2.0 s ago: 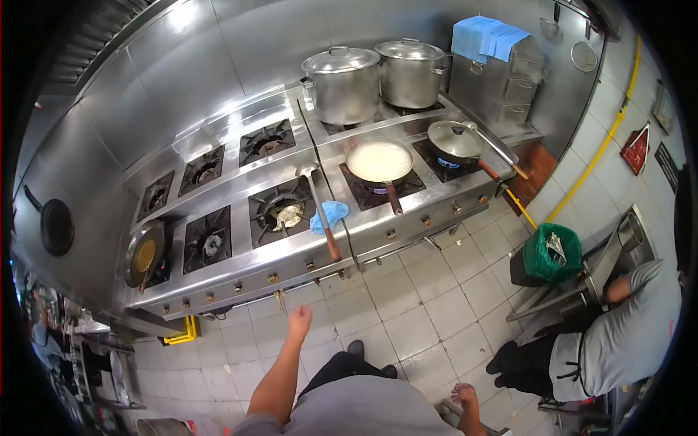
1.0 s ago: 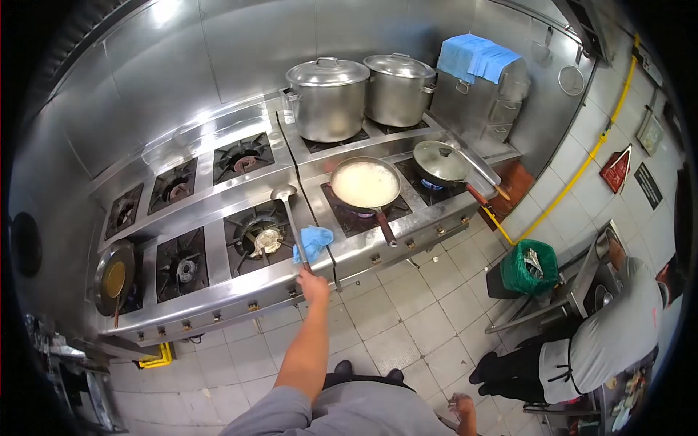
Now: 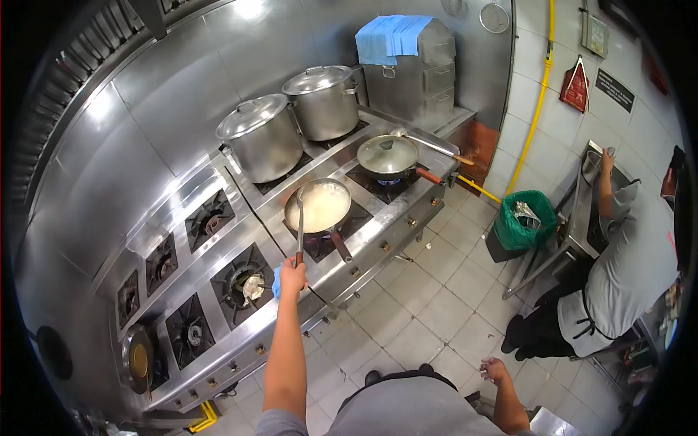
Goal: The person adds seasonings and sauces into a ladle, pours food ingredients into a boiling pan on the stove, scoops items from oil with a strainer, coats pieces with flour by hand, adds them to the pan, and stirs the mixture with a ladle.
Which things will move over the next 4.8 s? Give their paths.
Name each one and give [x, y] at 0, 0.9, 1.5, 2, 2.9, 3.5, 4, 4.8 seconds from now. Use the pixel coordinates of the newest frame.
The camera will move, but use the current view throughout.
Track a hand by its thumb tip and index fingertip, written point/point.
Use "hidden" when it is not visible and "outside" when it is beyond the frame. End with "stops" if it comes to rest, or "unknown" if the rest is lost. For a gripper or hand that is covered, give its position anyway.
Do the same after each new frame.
steel ladle with wooden handle: [301, 231] [309, 250] [291, 234] [292, 233] [313, 239] [300, 228] [299, 240] [308, 228]
left hand: [302, 263]/[299, 256] [293, 275]/[304, 271] [290, 268]/[290, 261] [289, 262]/[288, 255] [299, 254]/[307, 254] [301, 263]/[295, 251] [285, 265]/[289, 260] [303, 264]/[299, 251]

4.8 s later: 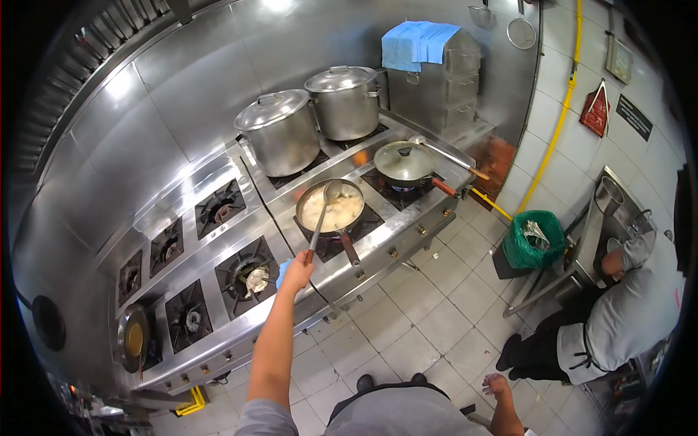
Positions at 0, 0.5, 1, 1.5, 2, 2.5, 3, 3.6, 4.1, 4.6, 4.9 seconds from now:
steel ladle with wooden handle: [318, 227] [304, 234] [323, 241] [315, 222] [309, 243] [323, 243] [307, 240] [297, 223] [314, 238] [324, 247] [318, 252]
left hand: [311, 263]/[308, 250] [292, 270]/[295, 263] [300, 257]/[308, 258] [309, 258]/[308, 249] [295, 269]/[298, 262] [308, 267]/[312, 263] [303, 272]/[303, 261] [293, 265]/[288, 248] [310, 260]/[311, 255] [311, 271]/[314, 266] [307, 282]/[309, 273]

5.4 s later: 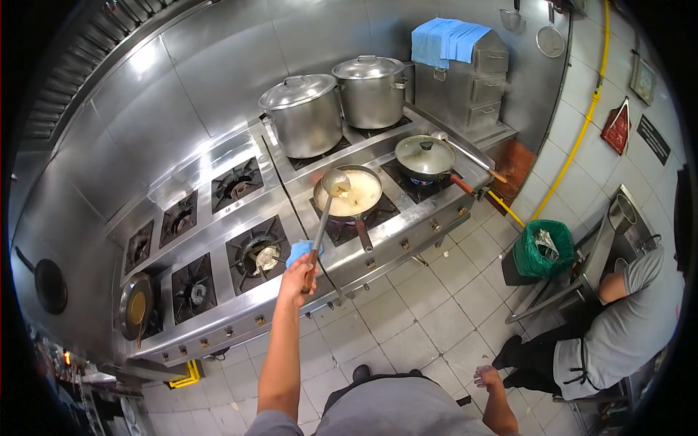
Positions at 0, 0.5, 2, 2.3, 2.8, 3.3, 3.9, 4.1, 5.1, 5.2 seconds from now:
steel ladle with wooden handle: [322, 227] [308, 212] [327, 206] [320, 213] [332, 230] [334, 224] [326, 217] [324, 212] [343, 223] [343, 227]
left hand: [310, 264]/[312, 253] [299, 246]/[297, 233] [317, 240]/[318, 232] [310, 250]/[308, 238] [311, 247]/[318, 245] [322, 258]/[326, 248] [318, 257]/[319, 246] [319, 254]/[315, 241] [330, 241]/[335, 238] [330, 244]/[336, 240]

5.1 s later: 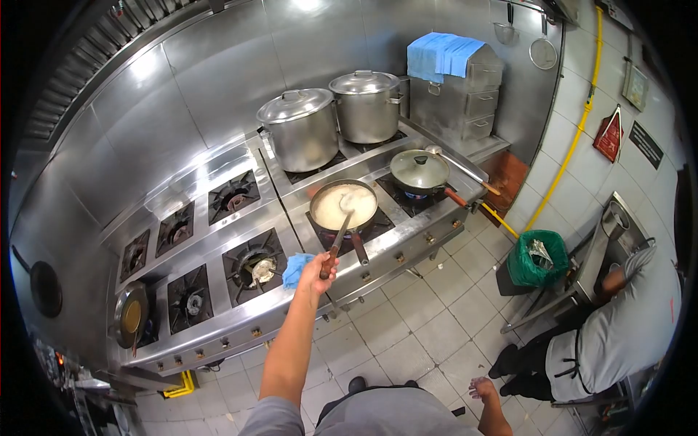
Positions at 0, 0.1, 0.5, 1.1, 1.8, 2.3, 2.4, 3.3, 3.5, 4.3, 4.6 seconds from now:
steel ladle with wooden handle: [339, 237] [340, 240] [334, 245] [315, 231] [310, 233] [320, 243] [321, 243] [322, 226] [314, 225] [333, 242] [335, 243]
left hand: [327, 254]/[332, 251] [327, 257]/[333, 253] [322, 271]/[326, 262] [308, 265]/[309, 253] [299, 262]/[298, 253] [298, 259]/[304, 255] [299, 258]/[306, 255] [314, 251]/[316, 245] [303, 257]/[304, 248] [312, 260]/[317, 256] [316, 266]/[322, 262]

